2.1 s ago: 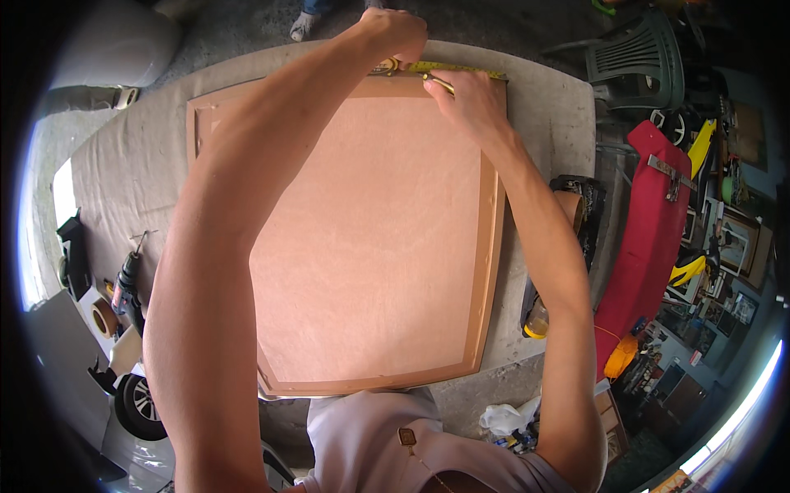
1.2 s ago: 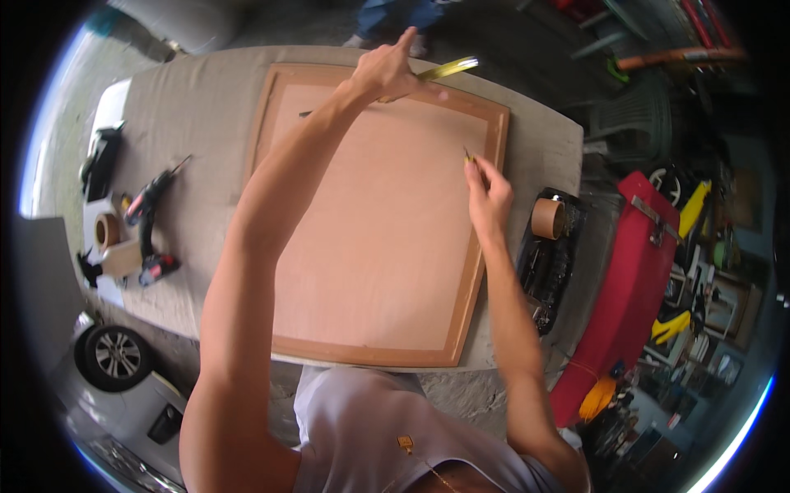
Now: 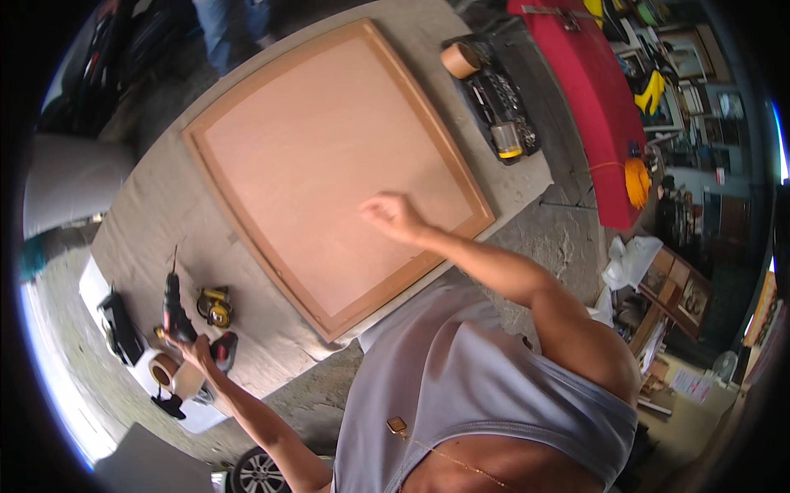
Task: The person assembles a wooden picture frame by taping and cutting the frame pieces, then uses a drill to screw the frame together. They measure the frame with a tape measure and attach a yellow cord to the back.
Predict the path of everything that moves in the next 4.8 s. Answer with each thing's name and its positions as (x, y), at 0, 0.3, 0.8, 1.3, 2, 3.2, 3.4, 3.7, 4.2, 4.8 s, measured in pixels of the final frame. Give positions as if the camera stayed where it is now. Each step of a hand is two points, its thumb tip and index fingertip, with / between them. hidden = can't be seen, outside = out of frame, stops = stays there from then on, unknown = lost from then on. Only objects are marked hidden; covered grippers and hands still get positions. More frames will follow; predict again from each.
black and red cordless drill: (180, 325) (250, 291) (322, 220) (343, 198) stops
left hand: (200, 341)/(161, 330) (272, 309)/(219, 283) (351, 235)/(295, 222) (500, 93)/(501, 84) (495, 97)/(489, 91) (386, 188)/(376, 175) (375, 208)/(359, 200) (364, 235)/(350, 231) (419, 167)/(419, 158) (413, 176)/(412, 173)
right hand: (366, 214)/(364, 211) (520, 102)/(520, 94) (498, 94)/(493, 91) (504, 96)/(502, 85) (500, 91)/(495, 84) (466, 122)/(462, 117) (510, 90)/(508, 83) (505, 96)/(504, 90) (508, 87)/(507, 86) (499, 91)/(498, 88)

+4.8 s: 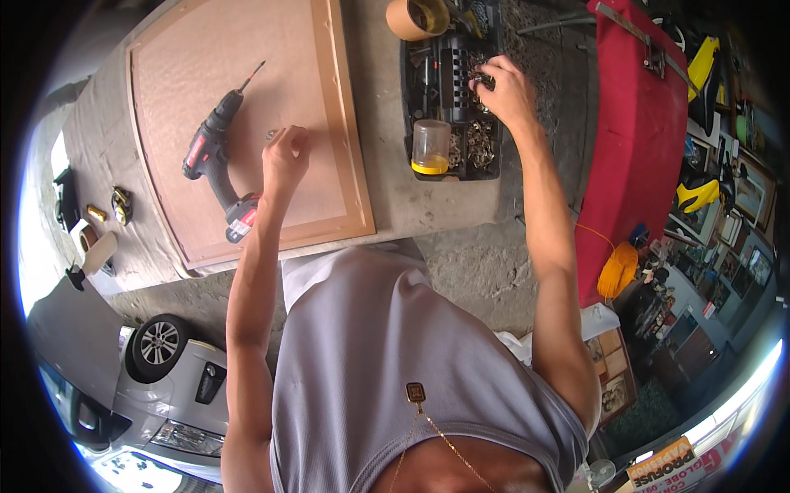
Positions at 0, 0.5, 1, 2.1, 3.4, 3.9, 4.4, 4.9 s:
black and red cordless drill: (210, 150) (210, 150) (210, 150) (210, 150) (348, 315) (357, 330) (344, 326) (348, 324)
small metal ring hanger: hidden (471, 75) (244, 145) (156, 204) hidden (306, 238) stops
small screw: hidden (299, 137) (192, 166) hidden hidden hidden hidden hidden
left hand: (306, 140)/(305, 136) (303, 138)/(300, 132) (239, 159)/(234, 153) (166, 213)/(161, 207) (303, 232)/(307, 224) (303, 231)/(313, 221) (297, 233)/(307, 234) (300, 232)/(308, 232)
right hand: (480, 75)/(483, 70) (474, 69)/(472, 64) (256, 146)/(251, 135) (167, 211)/(161, 199) (344, 313)/(373, 291) (344, 337)/(376, 309) (340, 336)/(362, 305) (345, 335)/(368, 301)

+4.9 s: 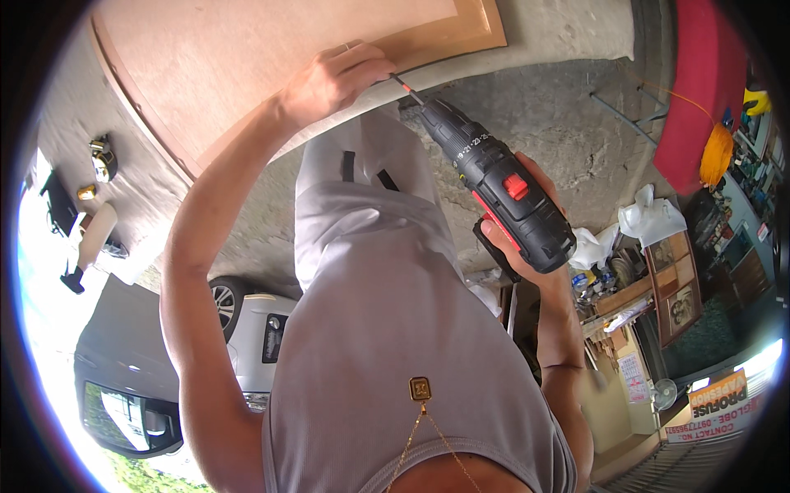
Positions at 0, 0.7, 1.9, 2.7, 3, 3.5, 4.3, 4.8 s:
black and red cordless drill: (504, 195) (522, 173) (460, 188) (415, 181) (416, 172) (456, 139) outside outside
small metal ring hanger: (390, 75) (387, 74) (376, 66) (381, 69) (382, 70) (386, 63) stops
left hand: (369, 75)/(386, 66) (364, 77)/(389, 68) (381, 68)/(385, 56) (393, 79)/(401, 67) (391, 80)/(402, 68) (372, 47)/(377, 32) outside outside
right hand: (483, 223)/(519, 155) (522, 190)/(527, 134) (476, 237)/(470, 147) (418, 230)/(438, 149) (418, 225)/(439, 148) (498, 195)/(480, 75) outside outside

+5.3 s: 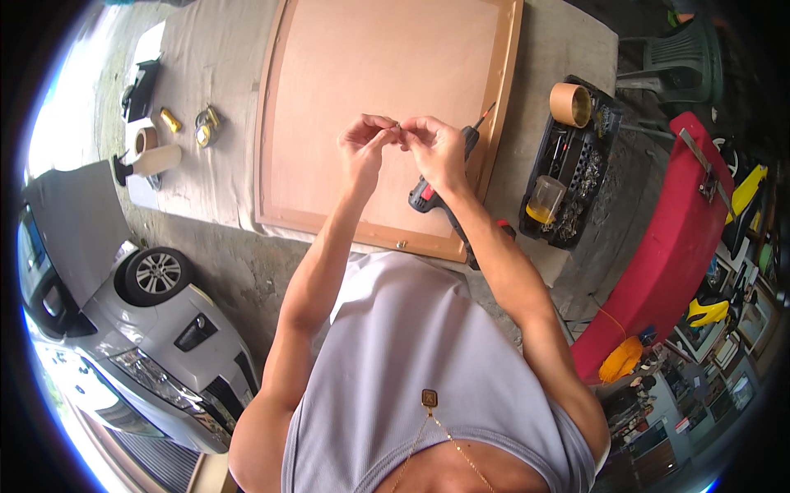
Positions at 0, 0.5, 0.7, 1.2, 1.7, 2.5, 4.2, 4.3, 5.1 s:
black and red cordless drill: (434, 195) (451, 176) (446, 189) (501, 155) (528, 7) outside outside outside outside
small metal ring hanger: (397, 128) (440, 10) outside outside outside hidden outside outside hidden
left hand: (392, 131)/(393, 123) outside outside outside outside outside outside stops
right hand: (404, 132)/(400, 128) (437, 206)/(478, 178) (434, 231)/(467, 195) (469, 191)/(480, 169) (511, 50)/(515, 45) (516, 20)/(519, 22) outside outside outside

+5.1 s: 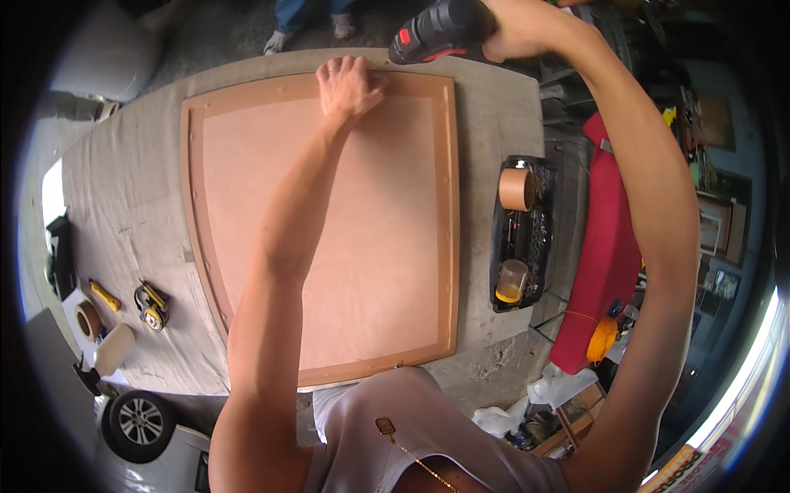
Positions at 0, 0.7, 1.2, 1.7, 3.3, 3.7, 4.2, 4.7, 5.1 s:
black and red cordless drill: (447, 31) (424, 380) (284, 421) (189, 363) (185, 372) stops
coil of yellow cord: (602, 340) (602, 340) (602, 340) (602, 340) (602, 340) (602, 340) (602, 340) (603, 341) (562, 357)
left hand: (382, 81)/(367, 64) (369, 342)/(394, 324) (255, 378)/(254, 357) (211, 360)/(185, 328) (389, 347)/(387, 332) (376, 335)/(371, 332) (438, 322)/(435, 314) (601, 346)/(608, 331) (566, 390)/(564, 388)
right hand: (496, 47)/(487, 38) (377, 365)/(392, 319) (352, 433)/(344, 419) (382, 396)/(387, 383) (462, 371)/(468, 361) (516, 280)/(522, 274) (583, 332)/(597, 332) (601, 357)/(608, 341) (565, 397)/(574, 361)

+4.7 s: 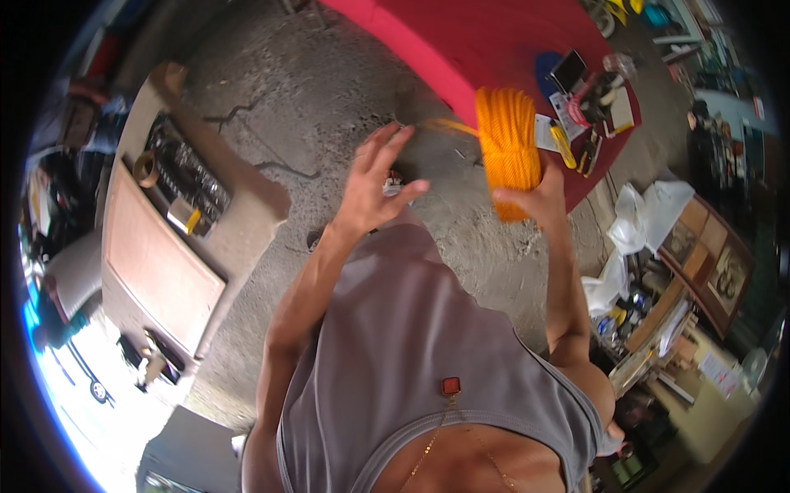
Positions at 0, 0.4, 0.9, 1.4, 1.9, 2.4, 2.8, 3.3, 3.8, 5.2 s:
coil of yellow cord: (509, 150) (270, 249) (171, 285) (188, 284) (178, 292) (179, 274) (179, 280) (180, 283) (169, 304) (167, 310)
left hand: (416, 177)/(403, 138) (230, 306)/(227, 304) (183, 313)/(187, 311) (207, 318)/(209, 315) (180, 300)/(169, 294) (182, 265)/(170, 274) (195, 280)/(172, 280) (203, 307)/(179, 289) (189, 310)/(173, 306) (176, 328)/(169, 316)
right hand: (499, 189)/(518, 146) (283, 316)/(261, 254) (186, 319)/(161, 302) (197, 264)/(203, 266) (103, 177)/(86, 160) (413, 331)/(418, 304) (199, 285)/(197, 271) (191, 242)/(200, 239) (354, 198)/(358, 177) (217, 200)/(215, 200)

